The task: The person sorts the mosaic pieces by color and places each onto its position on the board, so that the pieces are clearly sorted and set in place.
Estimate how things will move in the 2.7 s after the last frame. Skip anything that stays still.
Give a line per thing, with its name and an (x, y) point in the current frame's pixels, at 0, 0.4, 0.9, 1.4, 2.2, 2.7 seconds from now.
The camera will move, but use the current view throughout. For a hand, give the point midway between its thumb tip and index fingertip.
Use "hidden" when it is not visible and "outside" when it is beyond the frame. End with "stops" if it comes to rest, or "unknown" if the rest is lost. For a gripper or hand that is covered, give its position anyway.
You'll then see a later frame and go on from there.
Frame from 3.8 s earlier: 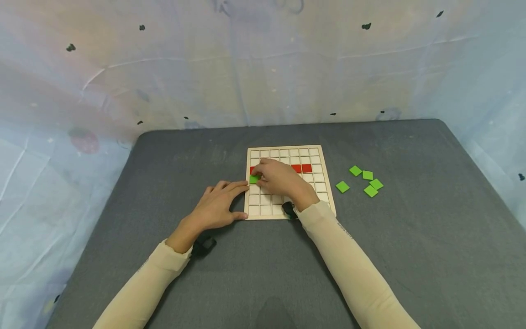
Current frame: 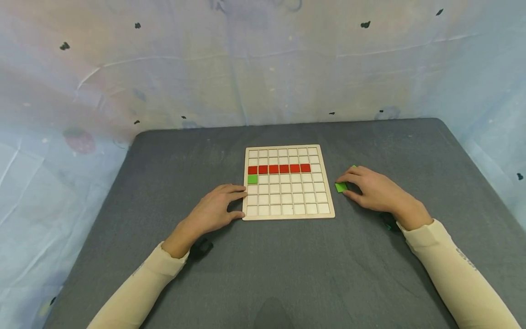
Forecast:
green square tile: (341, 187) (341, 185) (340, 184) (332, 183) (320, 179) hidden
right hand: (337, 189) (338, 188) (336, 187) (327, 185) (316, 182) unknown

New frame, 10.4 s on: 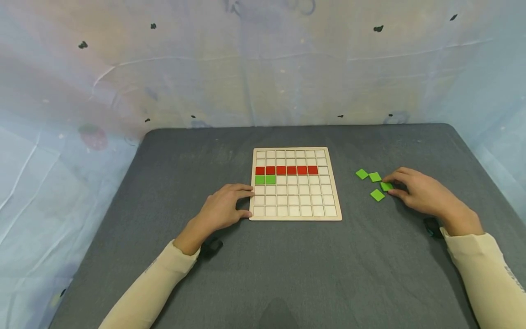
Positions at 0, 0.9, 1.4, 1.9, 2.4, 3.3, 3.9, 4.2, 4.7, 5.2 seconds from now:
green square tile: (386, 186) (377, 183) (367, 184) (357, 183) (345, 181) (325, 179) (313, 179) (304, 173) (291, 172) (283, 172)
right hand: (384, 188) (375, 185) (364, 186) (354, 186) (341, 184) (322, 181) (310, 181) (301, 176) (287, 175) (280, 177)

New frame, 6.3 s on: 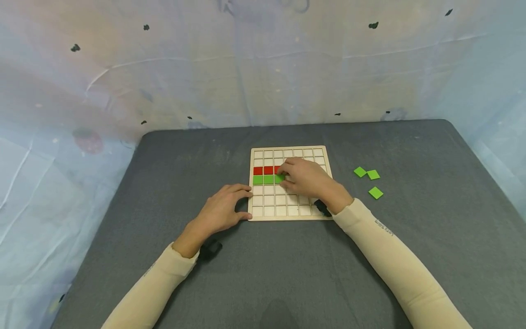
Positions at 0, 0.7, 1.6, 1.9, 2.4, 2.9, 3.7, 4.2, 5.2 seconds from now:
right hand: (276, 180) (276, 180) (302, 179) (332, 186) (366, 192) (373, 197) (371, 195) (372, 196) (372, 192)

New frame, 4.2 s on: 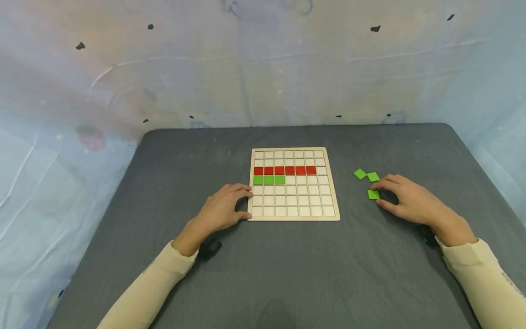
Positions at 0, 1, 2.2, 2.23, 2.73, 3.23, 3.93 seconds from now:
green square tile: (373, 195) (374, 191) (349, 189) (348, 189) (338, 188) (331, 186) (320, 183)
right hand: (371, 198) (372, 193) (347, 192) (346, 192) (336, 190) (328, 189) (317, 187)

